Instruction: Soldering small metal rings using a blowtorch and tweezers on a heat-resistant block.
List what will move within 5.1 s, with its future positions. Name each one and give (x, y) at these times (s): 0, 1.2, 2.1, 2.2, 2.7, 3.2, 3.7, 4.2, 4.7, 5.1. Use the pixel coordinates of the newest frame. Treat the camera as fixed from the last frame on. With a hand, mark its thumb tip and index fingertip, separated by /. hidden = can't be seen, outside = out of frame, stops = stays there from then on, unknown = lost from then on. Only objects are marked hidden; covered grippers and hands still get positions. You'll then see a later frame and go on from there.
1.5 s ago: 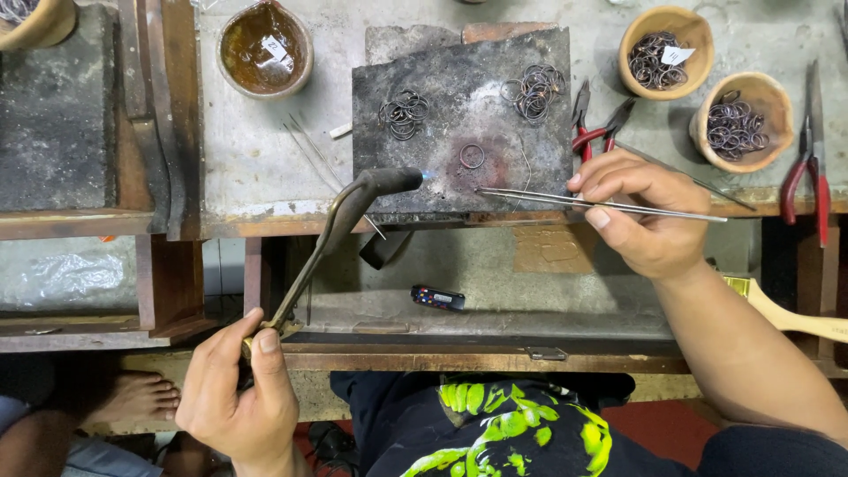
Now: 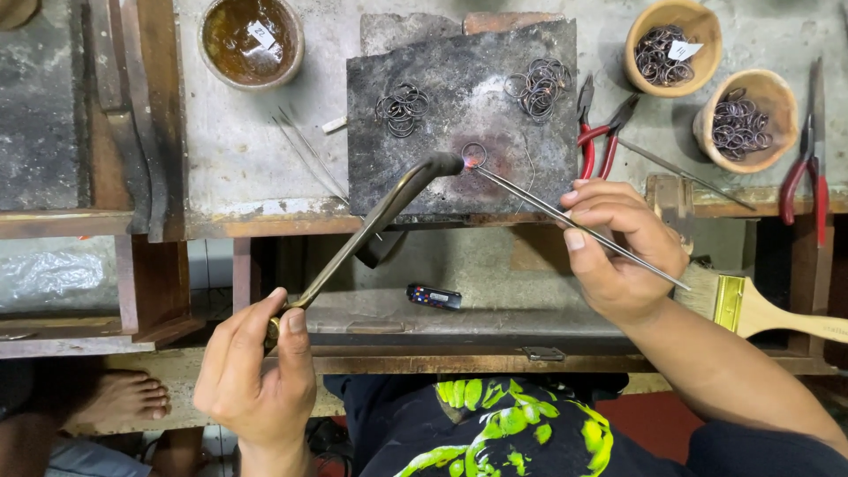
brass blowtorch: (360, 238) (365, 238) (368, 235) (368, 235) (368, 235) (365, 234) (350, 235) (322, 230) (317, 231) (356, 237)
long steel tweezers: (583, 229) (584, 227) (583, 225) (584, 226) (584, 226) (584, 226) (582, 224) (614, 205) (605, 194) (632, 180)
small metal ring: (473, 155) (473, 155) (473, 155) (473, 155) (473, 155) (473, 155) (473, 155) (473, 155) (473, 155) (511, 156)
left hand: (292, 311)/(278, 295) (297, 309)/(283, 292) (301, 306)/(287, 290) (303, 307)/(288, 291) (303, 307)/(288, 290) (299, 307)/(285, 290) (286, 310)/(270, 294) (257, 320)/(244, 303) (253, 320)/(244, 305) (292, 320)/(274, 302)
right hand: (572, 229)/(575, 218) (571, 228)/(577, 217) (570, 227)/(576, 216) (571, 226)/(576, 215) (572, 226)/(577, 214) (572, 227)/(577, 215) (571, 225)/(577, 214) (601, 203)/(607, 192) (586, 190)/(584, 184) (625, 182)/(620, 169)

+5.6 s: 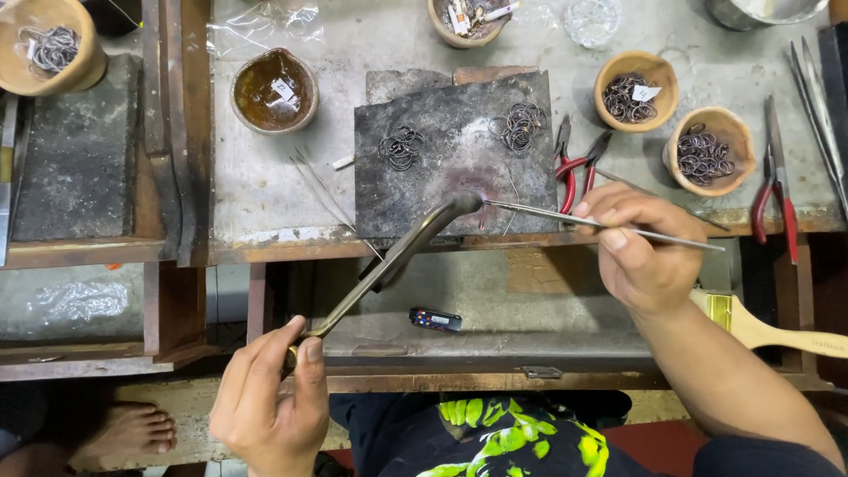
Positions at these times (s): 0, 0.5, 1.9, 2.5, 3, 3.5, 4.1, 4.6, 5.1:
brass blowtorch: (387, 262) (344, 263) (351, 262) (389, 251) (383, 253) (374, 272) (360, 269) (373, 277) (379, 275)
long steel tweezers: (604, 225) (627, 249) (631, 207) (583, 215) (610, 244) (596, 241) (612, 251) (613, 233) (601, 227)
small metal ring: (484, 209) (500, 224) (513, 203) (474, 197) (469, 205) stops
thin solder wire: (514, 199) (514, 199) (514, 199) (514, 199) (514, 199) (514, 199) (514, 199) (511, 237) (500, 232)
left hand: (312, 340)/(298, 326) (284, 338)/(272, 325) (289, 336)/(276, 322) (330, 314)/(315, 303) (322, 320)/(307, 309) (306, 342)/(295, 329) (295, 344)/(284, 329) (307, 347)/(296, 331) (313, 343)/(298, 328)
right hand: (607, 235)/(602, 226) (629, 261)/(629, 249) (626, 208)/(618, 198) (571, 213)/(565, 204) (597, 243)/(594, 231) (585, 241)/(582, 232) (598, 245)/(602, 234) (609, 233)/(603, 226) (598, 228)/(587, 219)

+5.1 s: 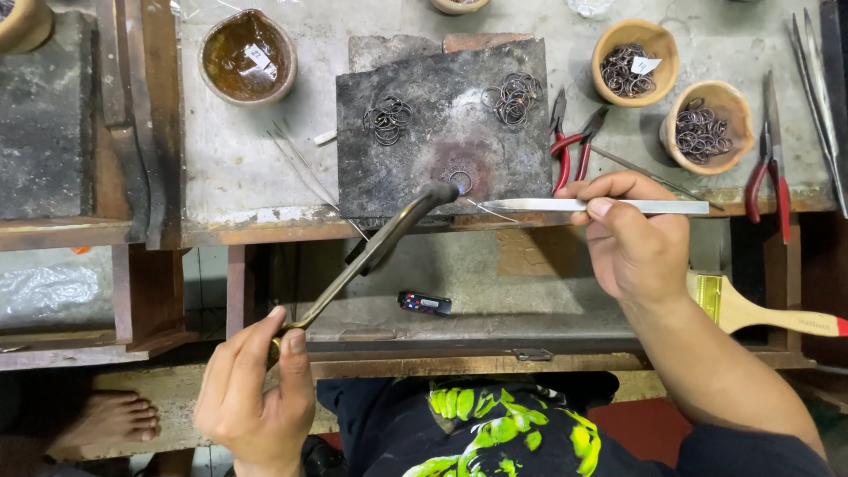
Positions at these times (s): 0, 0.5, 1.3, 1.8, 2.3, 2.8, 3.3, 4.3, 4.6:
brass blowtorch: (364, 257) (366, 253) (301, 248) (295, 249) (310, 238) (289, 241) (284, 243) stops
long steel tweezers: (596, 205) (602, 204) (592, 172) (595, 156) (676, 160) (809, 87) outside outside outside
small metal ring: (458, 182) (458, 182) (458, 182) (456, 176) (537, 147) hidden hidden hidden hidden
thin solder wire: (492, 212) (493, 204) (503, 169) stops
left hand: (294, 330)/(278, 314) (293, 327)/(280, 309) (237, 343)/(226, 324) (239, 340)/(226, 323) (250, 330)/(238, 312) (249, 319)/(238, 309) (243, 324)/(229, 310) (237, 326)/(224, 313) (238, 328)/(223, 312)
right hand: (593, 206)/(583, 197) (600, 204)/(591, 193) (574, 183)/(560, 171) (563, 157)/(555, 149) (654, 147)/(648, 142) (797, 45)/(790, 44) outside outside outside

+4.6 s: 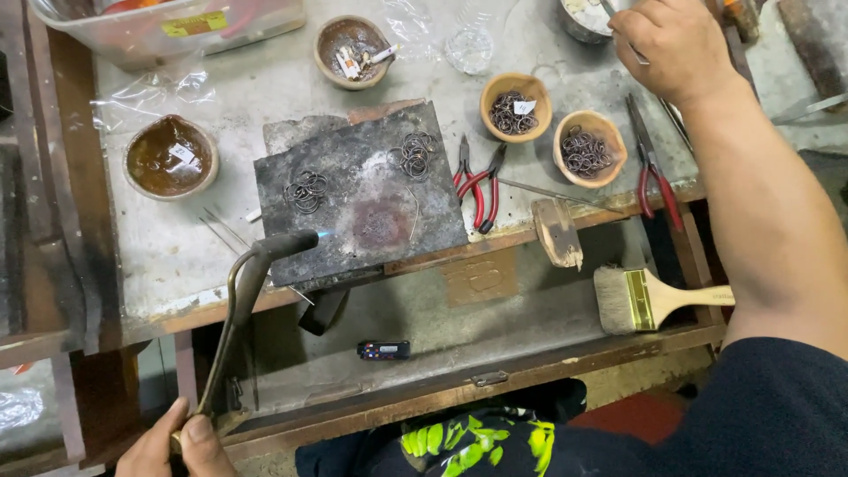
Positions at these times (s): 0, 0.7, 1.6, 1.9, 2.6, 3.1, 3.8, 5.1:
brass blowtorch: (231, 319) (266, 329) (268, 328) (284, 322) (292, 321) (293, 319) (294, 315) (280, 318)
long steel tweezers: (620, 27) (524, 135) (496, 234) (508, 241) (513, 239) (504, 248) (493, 241) (488, 239)
small metal ring: hidden (416, 207) (378, 226) stops
thin solder wire: (417, 212) (417, 212) (417, 212) (417, 212) (422, 251) (414, 259) (408, 252) (401, 248)
left hand: (194, 412)/(178, 400) (204, 422)/(196, 407) (216, 418)/(200, 404) (221, 416)/(210, 404) (239, 417)/(220, 411) (238, 411)/(226, 403) (237, 409)/(222, 394) (229, 407)/(213, 394)
right hand: (620, 29)/(617, 23) (508, 143)/(500, 133) (483, 233)/(486, 221) (494, 234)/(492, 232) (513, 243)/(509, 233) (503, 253)/(500, 244) (497, 242)/(492, 239) (491, 239)/(487, 236)

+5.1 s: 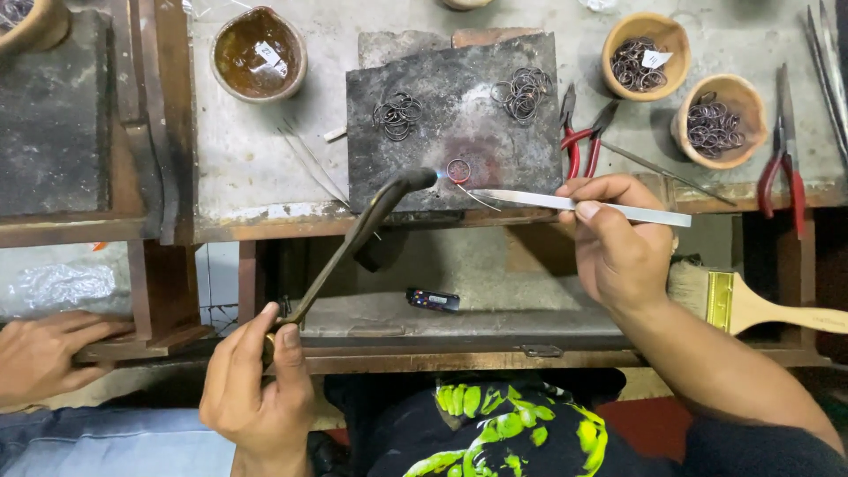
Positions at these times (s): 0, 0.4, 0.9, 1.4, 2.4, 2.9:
brass blowtorch: (344, 248) (358, 248) (359, 248) (356, 248) (352, 244) (365, 243)
left hand: (287, 326)/(271, 310) (296, 326)/(281, 308) (299, 325)/(284, 307) (298, 321)/(283, 305) (299, 315)/(281, 299) (304, 316)/(288, 300)

